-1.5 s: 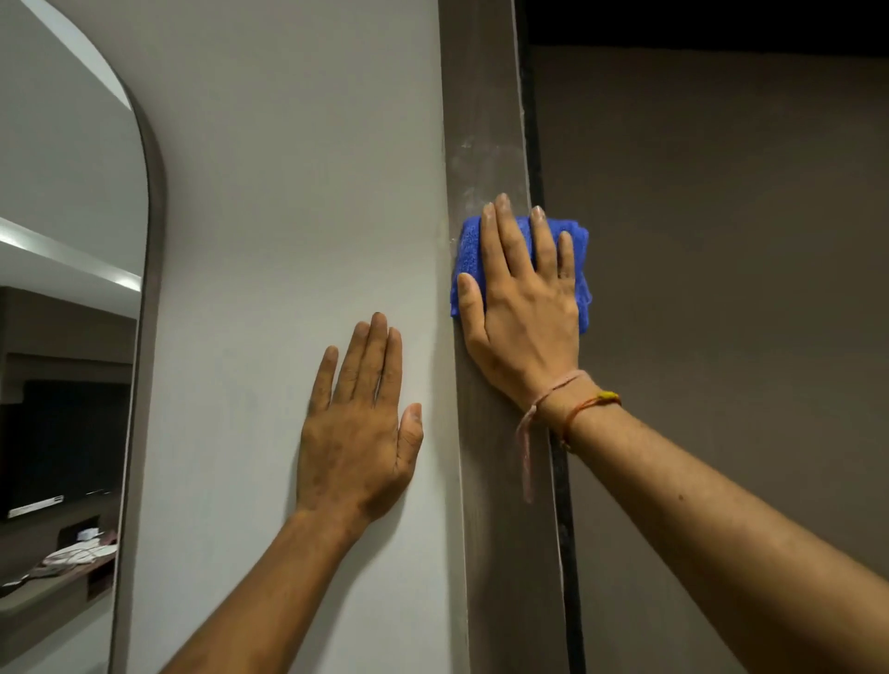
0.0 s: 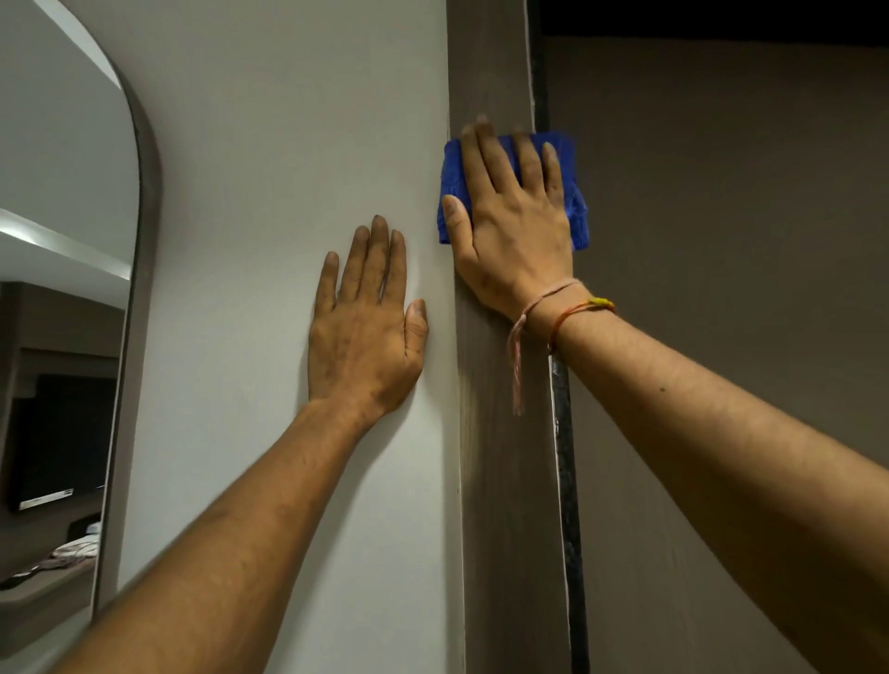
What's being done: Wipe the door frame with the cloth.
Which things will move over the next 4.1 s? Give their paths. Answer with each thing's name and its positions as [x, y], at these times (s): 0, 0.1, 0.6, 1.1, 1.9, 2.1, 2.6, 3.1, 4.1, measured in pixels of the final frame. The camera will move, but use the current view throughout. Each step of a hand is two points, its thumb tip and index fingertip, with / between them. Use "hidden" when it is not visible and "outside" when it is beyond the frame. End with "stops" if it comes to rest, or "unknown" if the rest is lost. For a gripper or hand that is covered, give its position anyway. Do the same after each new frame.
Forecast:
blue cloth: [513, 190] [514, 202] [512, 153] [520, 265] [512, 205] [520, 295] [517, 283] [513, 264] [507, 248]
right hand: [447, 196]/[475, 127] [445, 212]/[477, 139] [446, 161]/[471, 91] [452, 273]/[487, 199] [445, 212]/[475, 142] [446, 314]/[477, 241] [446, 300]/[476, 227] [439, 280]/[470, 207] [430, 267]/[456, 192]

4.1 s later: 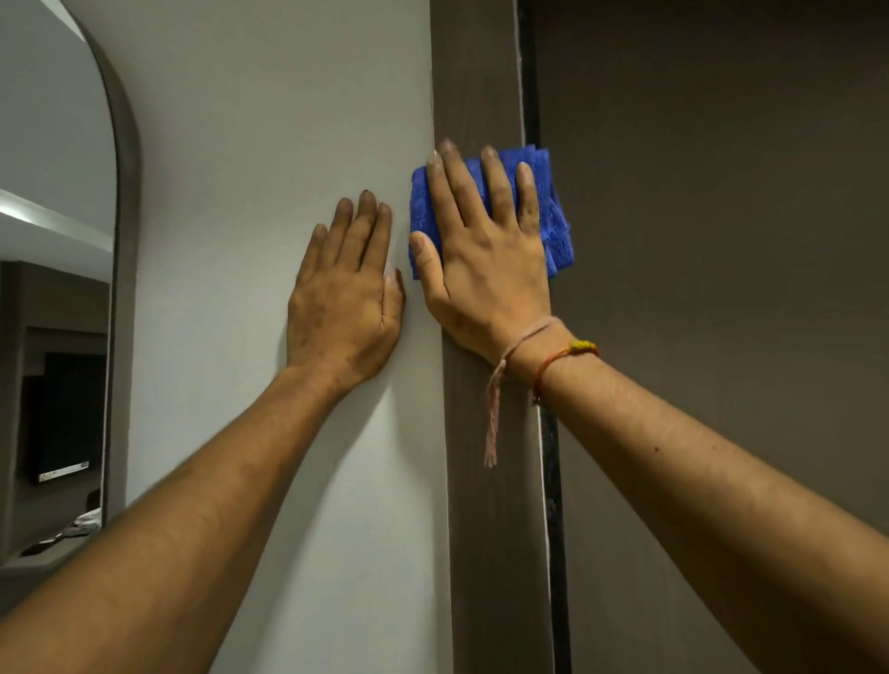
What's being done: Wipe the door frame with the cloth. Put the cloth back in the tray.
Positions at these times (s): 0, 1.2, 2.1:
blue cloth: [490, 214] [838, 522] hidden
left hand: [398, 267]/[378, 197] [826, 503]/[782, 463] unknown
right hand: [413, 234]/[438, 156] [838, 529]/[850, 461] unknown

